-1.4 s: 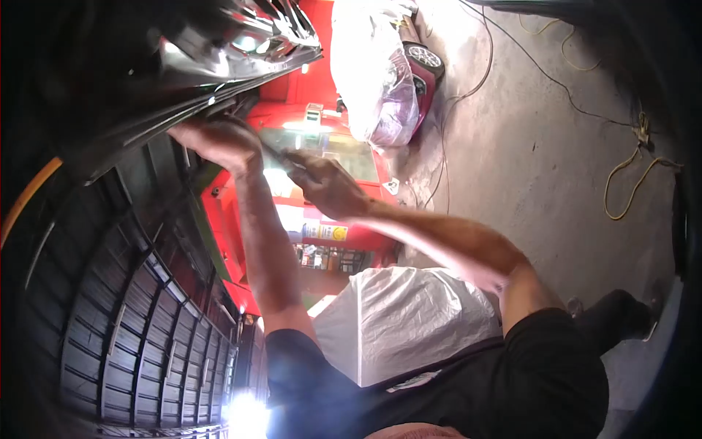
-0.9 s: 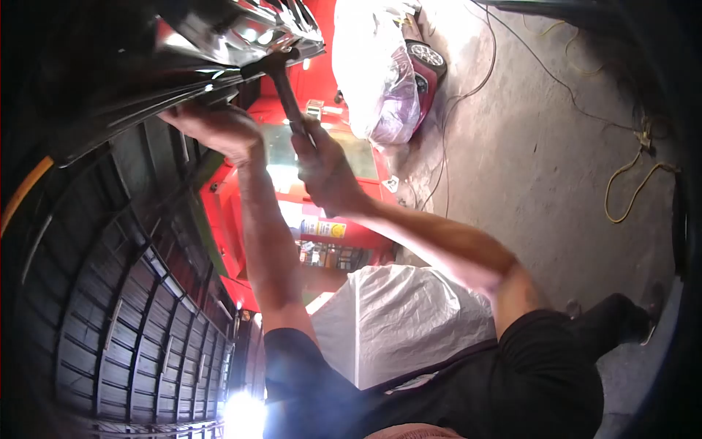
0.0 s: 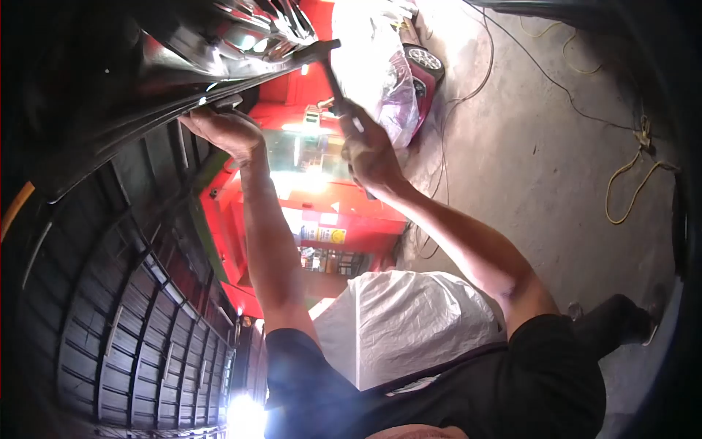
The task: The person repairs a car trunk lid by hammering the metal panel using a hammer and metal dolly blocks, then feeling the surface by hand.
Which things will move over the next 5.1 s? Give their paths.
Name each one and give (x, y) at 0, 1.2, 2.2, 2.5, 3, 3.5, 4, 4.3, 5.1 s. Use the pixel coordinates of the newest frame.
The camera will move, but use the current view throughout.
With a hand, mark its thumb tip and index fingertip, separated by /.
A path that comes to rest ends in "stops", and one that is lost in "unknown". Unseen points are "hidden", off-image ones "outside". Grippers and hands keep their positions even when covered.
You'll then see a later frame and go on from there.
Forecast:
metal body hammer: (338, 94) (307, 102) (352, 96) (342, 90) (280, 137) (351, 107) (271, 140) (301, 149) (349, 104)
rectangular metal dolly block: (227, 104) (227, 102) (222, 105) (218, 105) (208, 118) (206, 114) (191, 126) (197, 120) (194, 119)
left hand: (180, 101)/(186, 75) (187, 100)/(192, 82) (172, 107)/(188, 83) (167, 112)/(178, 88) (156, 121)/(173, 95) (158, 118)/(167, 95) (142, 133)/(156, 95) (146, 123)/(151, 101) (134, 139)/(130, 103)
right hand: (340, 114)/(331, 100) (325, 124)/(316, 111) (351, 130)/(340, 107) (349, 130)/(339, 111) (328, 171)/(317, 137) (349, 168)/(333, 145) (311, 182)/(292, 147) (316, 175)/(306, 138) (340, 159)/(323, 139)

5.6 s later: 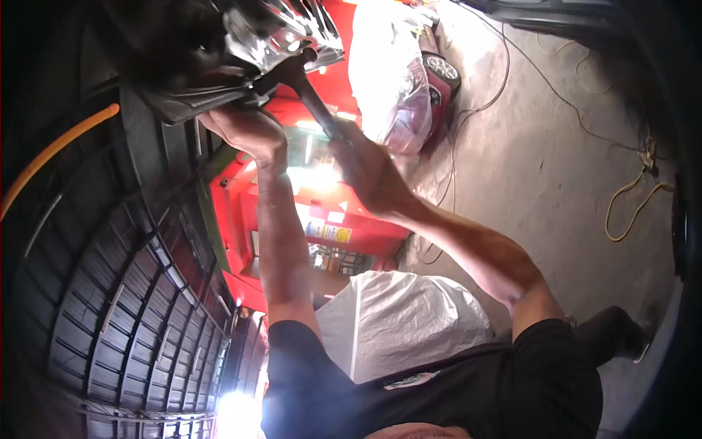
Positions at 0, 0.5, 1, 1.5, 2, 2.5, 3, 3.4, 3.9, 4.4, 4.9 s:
metal body hammer: (318, 112) (360, 108) (326, 107) (390, 100) (314, 107) (371, 102) (316, 107) (325, 100) (362, 83) (329, 90) (325, 95)
rectangular metal dolly block: (250, 101) (239, 108) (250, 100) (257, 99) (253, 99) (258, 98) (260, 96) (265, 93) (271, 92) stops
left hand: (205, 102)/(220, 77) (205, 108)/(181, 90) (206, 108)/(210, 81) (216, 99)/(224, 81) (217, 94)/(224, 77) (221, 98)/(231, 78) (229, 90)/(236, 74) (243, 90)/(232, 78) (237, 85)/(234, 73) (238, 80)/(239, 64) (245, 82)/(252, 70)
right hand: (335, 151)/(327, 129) (349, 163)/(341, 126) (346, 139)/(336, 122) (378, 132)/(367, 118) (334, 150)/(332, 140) (368, 136)/(359, 125) (332, 133)/(331, 118) (337, 122)/(333, 115) (357, 109)/(351, 100) (342, 105)/(341, 99) (335, 102)/(334, 102)

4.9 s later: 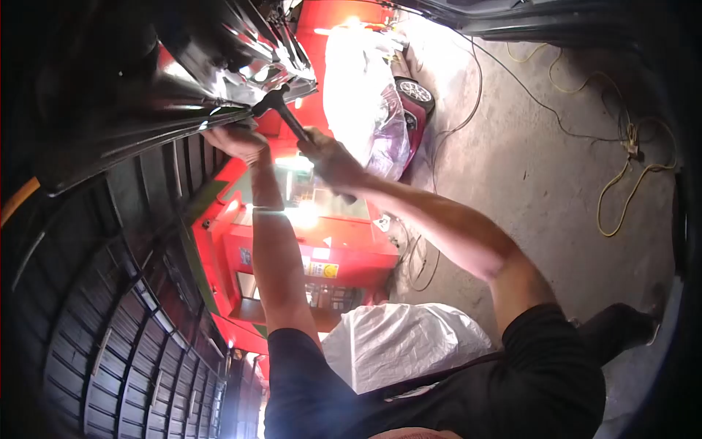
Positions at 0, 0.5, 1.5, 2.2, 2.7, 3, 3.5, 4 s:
metal body hammer: (296, 127) (311, 109) (598, 297) (205, 221) (194, 154) (170, 178) (202, 138) (199, 143)
rectangular metal dolly block: (240, 124) (241, 120) (525, 270) (289, 119) (250, 127) (252, 124) (256, 123) (246, 130)
left hand: (211, 117)/(218, 104) (214, 114)/(226, 106) (508, 256)/(519, 250) (283, 135)/(289, 108) (258, 134)/(251, 117) (257, 130)/(255, 109) (261, 132)/(260, 108) (249, 139)/(246, 113)
right hand: (308, 134)/(307, 134) (312, 125)/(311, 125) (592, 319)/(595, 326) (245, 296)/(244, 227) (201, 204)/(179, 164) (197, 196)/(171, 179) (207, 172)/(193, 147) (197, 203)/(179, 166)

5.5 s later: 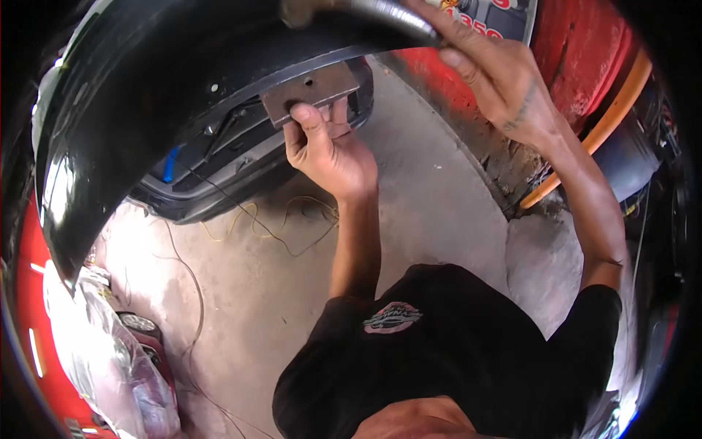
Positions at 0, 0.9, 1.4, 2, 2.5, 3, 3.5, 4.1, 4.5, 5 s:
metal body hammer: (389, 13) (461, 12) (339, 25) (216, 42) (126, 137) (161, 99) (303, 48) (415, 25) outside (413, 16)
rectangular metal dolly block: (309, 89) (357, 74) (258, 114) (186, 160) (158, 184) (179, 169) (229, 131) (348, 79) (394, 65) (380, 69)
left hand: (295, 117)/(294, 86) (345, 86)/(343, 67) (243, 146)/(248, 120) (172, 188)/(180, 159) (145, 204)/(154, 177) (162, 191)/(174, 164) (206, 167)/(215, 129) (331, 99)/(332, 72) (385, 75)/(378, 60) (372, 78)/(359, 65)
right hand: (445, 57)/(417, 3) (485, 64)/(467, 19) (404, 70)/(356, 33) (281, 87)/(220, 64) (179, 130)/(123, 121) (222, 100)/(151, 87) (378, 68)/(337, 32) (464, 31)/(431, 6) (481, 22)/outside (457, 10)/(437, 0)

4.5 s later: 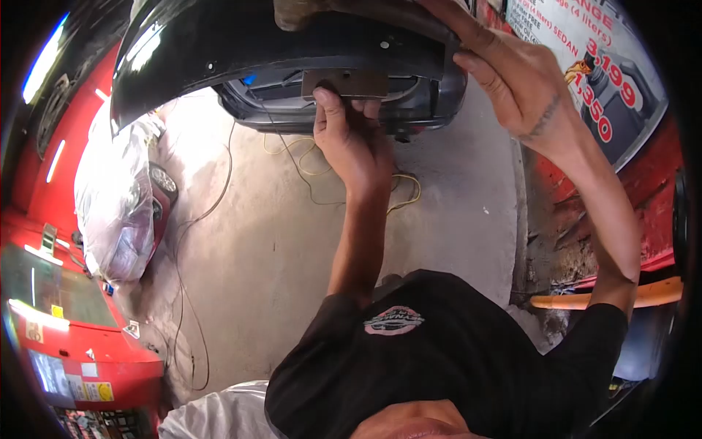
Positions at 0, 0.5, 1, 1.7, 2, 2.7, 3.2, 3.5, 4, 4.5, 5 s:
metal body hammer: (384, 11) (351, 36) (376, 37) (407, 40) (376, 22) outside (452, 57) (444, 164) (467, 165) (461, 184) (466, 177)
rectangular metal dolly block: (344, 83) (331, 83) (334, 85) (356, 87) (341, 85) (292, 130) (452, 208) (464, 220) (465, 226) (457, 233) (456, 231)
left hand: (316, 92)/(336, 73) (303, 92)/(316, 74) (310, 99)/(305, 71) (328, 98)/(328, 71) (312, 98)/(316, 70) (272, 147)/(271, 123) (432, 212)/(437, 208) (452, 225)/(454, 222) (454, 234)/(456, 230) (446, 241)/(446, 238) (444, 239)/(445, 236)
right hand: (459, 55)/(413, 10) (456, 35)/(392, 18) (420, 6)/outside (477, 29)/(434, 16) (447, 5)/outside outside (470, 80)/(450, 75) (446, 166)/(451, 165) (474, 161)/(470, 158) (468, 176)/(461, 176) (471, 171)/(466, 171)

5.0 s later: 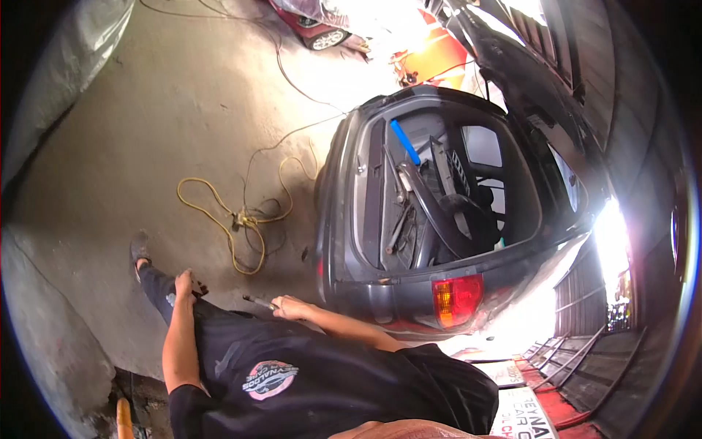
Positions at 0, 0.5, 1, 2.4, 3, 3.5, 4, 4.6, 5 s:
metal body hammer: (267, 305) (263, 309) (253, 293) (272, 197) (258, 213) (286, 144) (340, 40) outside outside
rectangular metal dolly block: (199, 288) (202, 288) (194, 280) (258, 227) (238, 223) (262, 162) (300, 64) (434, 0) outside
left hand: (191, 269)/(194, 273) (194, 269)/(193, 271) (186, 259)/(190, 264) (318, 112)/(317, 113) (463, 2)/(463, 5) (410, 15)/(420, 12) (307, 43)/(319, 64) outside outside
right hand: (275, 313)/(275, 307) (271, 319)/(274, 315) (262, 304)/(265, 300) (275, 210)/(256, 209) (264, 215)/(238, 214) (280, 149)/(265, 151) (331, 56)/(346, 56) outside outside

